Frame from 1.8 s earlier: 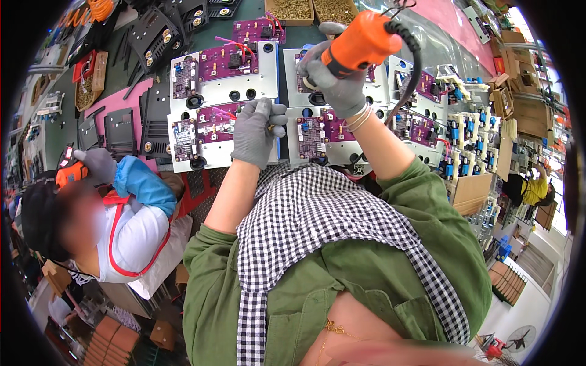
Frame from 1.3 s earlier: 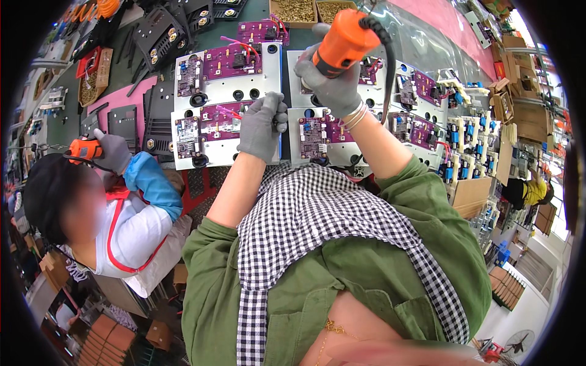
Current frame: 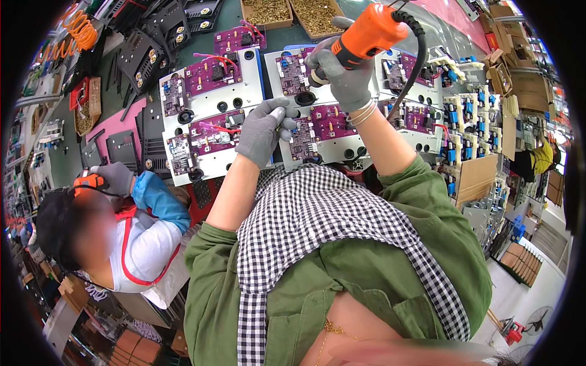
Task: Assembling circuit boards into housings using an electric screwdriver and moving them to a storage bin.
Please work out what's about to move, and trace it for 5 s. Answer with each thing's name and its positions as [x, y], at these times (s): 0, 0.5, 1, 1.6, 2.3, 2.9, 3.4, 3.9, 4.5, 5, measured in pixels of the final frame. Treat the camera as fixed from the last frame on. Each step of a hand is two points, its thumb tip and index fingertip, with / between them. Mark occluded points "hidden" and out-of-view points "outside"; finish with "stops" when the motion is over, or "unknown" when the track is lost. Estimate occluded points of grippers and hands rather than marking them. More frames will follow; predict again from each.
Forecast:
orange electric screwdriver: [359, 42] [355, 48] [392, 49] [388, 42] [309, 8] [323, 13] [462, 96] [452, 97] [492, 129] [448, 69]
left hand: [281, 108]/[288, 102] [282, 100]/[286, 104] [261, 87]/[279, 105] [263, 82]/[281, 99] [277, 105]/[285, 96] [279, 102]/[286, 99] [296, 105]/[312, 118] [306, 104]/[321, 112] [377, 101]/[368, 85] [377, 108]/[370, 100]
right hand: [316, 52]/[332, 24] [309, 59]/[323, 41] [348, 54]/[335, 52] [346, 41]/[337, 42] [276, 17]/[284, 1] [287, 18]/[296, 4] [454, 90]/[413, 31] [420, 88]/[411, 87] [479, 117]/[473, 112] [429, 58]/[437, 59]

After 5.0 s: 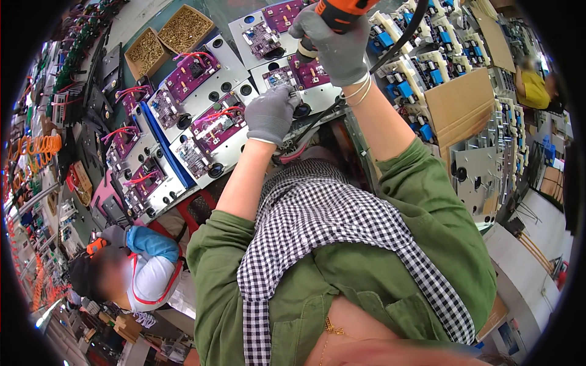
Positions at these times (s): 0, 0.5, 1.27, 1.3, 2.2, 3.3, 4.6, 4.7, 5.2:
orange electric screwdriver: [337, 13] [324, 17] [354, 28] [356, 31] [356, 77] [338, 81] [321, 71] [339, 79] [352, 83]
left hand: [299, 97]/[290, 90] [301, 98]/[291, 91] [264, 114]/[265, 108] [263, 114]/[263, 108] [252, 112]/[258, 109] [258, 108]/[265, 107] [246, 120]/[258, 119] [243, 118]/[261, 122] [241, 117]/[263, 130]
right hand: [297, 16]/[311, 10] [284, 29]/[289, 30] [303, 39]/[296, 35] [307, 44]/[293, 49] [308, 93]/[286, 85] [276, 93]/[279, 93] [269, 96]/[280, 54] [289, 89]/[291, 87] [314, 97]/[281, 89]

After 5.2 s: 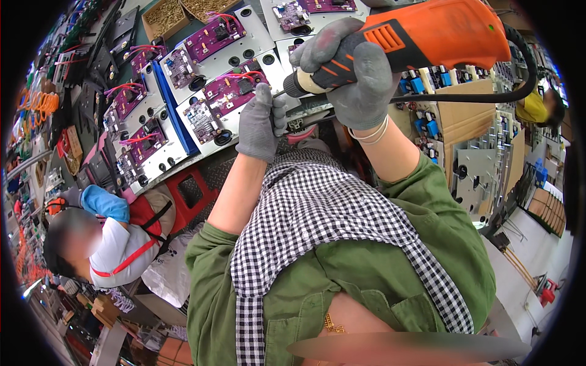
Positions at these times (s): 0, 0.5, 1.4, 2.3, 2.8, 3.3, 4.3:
orange electric screwdriver: [396, 46] [385, 44] [386, 57] [404, 44] outside [321, 1] [456, 10]
left hand: [260, 84]/[278, 103] [275, 86]/[288, 91] [287, 95]/[287, 93] [276, 74]/[290, 86] [290, 97]/[296, 88] [279, 89]/[284, 89] [281, 47]/[297, 62]
right hand: [364, 48]/[325, 44] [332, 50]/[334, 43] [344, 58]/[361, 27] [381, 45]/[348, 31] [301, 8]/[302, 9] [282, 16]/[287, 17] [437, 6]/outside

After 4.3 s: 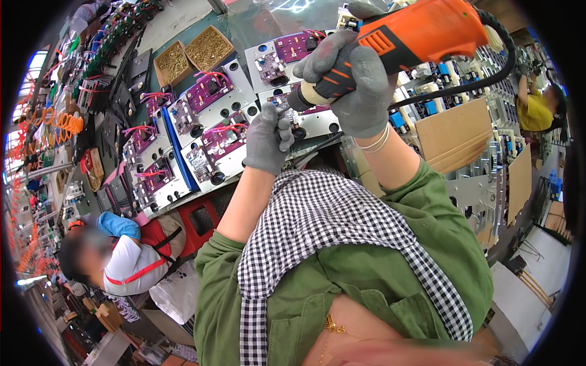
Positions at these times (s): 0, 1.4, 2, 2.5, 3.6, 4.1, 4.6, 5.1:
orange electric screwdriver: [389, 48] outside outside outside outside outside outside [317, 9]
left hand: [264, 100]/[280, 112] [252, 67]/[269, 75] [293, 84]/[286, 62] [288, 77]/[292, 74] [286, 77]/[293, 71] [285, 80]/[289, 73] [233, 43]/[238, 40] [266, 61]/[265, 62]
right hand: [362, 53]/[331, 47] outside/[304, 5] outside outside [274, 4]/[275, 6] [261, 6]/[269, 4] [270, 8]/outside [280, 22]/[291, 5]

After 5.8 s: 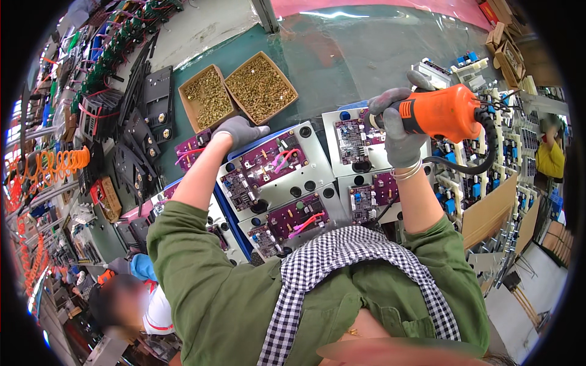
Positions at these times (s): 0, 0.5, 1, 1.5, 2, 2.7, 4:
orange electric screwdriver: [428, 113] [426, 115] [422, 110] [462, 125] [476, 245] [476, 240] [414, 124]
cardboard box of brass screws: [260, 87] [255, 64] stops
left hand: [266, 130]/[248, 131] [275, 109]/[252, 115] [269, 124]/[262, 120] [263, 133]/[278, 138] [297, 178]/[315, 175] [294, 192]/[316, 193] [298, 179]/[303, 165]
right hand: [380, 108]/[407, 74] [378, 109]/[406, 74] [377, 104]/[404, 70] [440, 125]/[443, 75] [505, 255]/[450, 228] [491, 263]/[528, 218] [369, 130]/[379, 121]

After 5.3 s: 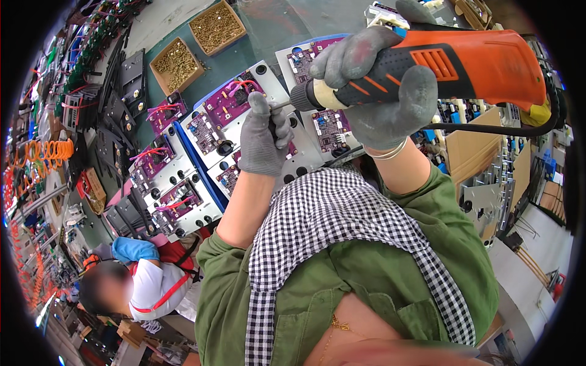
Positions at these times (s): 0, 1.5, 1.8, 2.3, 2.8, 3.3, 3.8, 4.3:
orange electric screwdriver: [426, 71] [364, 45] [362, 48] [412, 55] [415, 59] [383, 18] [325, 2] [332, 5]
left hand: [250, 95]/[276, 107] [275, 102]/[280, 99] [278, 101]/[282, 96] [266, 94]/[286, 106] [266, 93]/[287, 110] [266, 92]/[284, 94] [260, 102]/[277, 98] [212, 28]/[200, 33]
right hand: [436, 82]/[359, 65] [317, 61]/[330, 47] [320, 66]/[332, 36] [409, 56]/[354, 58] [412, 63]/[354, 57] [344, 16]/[329, 23] [291, 14]/[298, 0] [296, 18]/outside

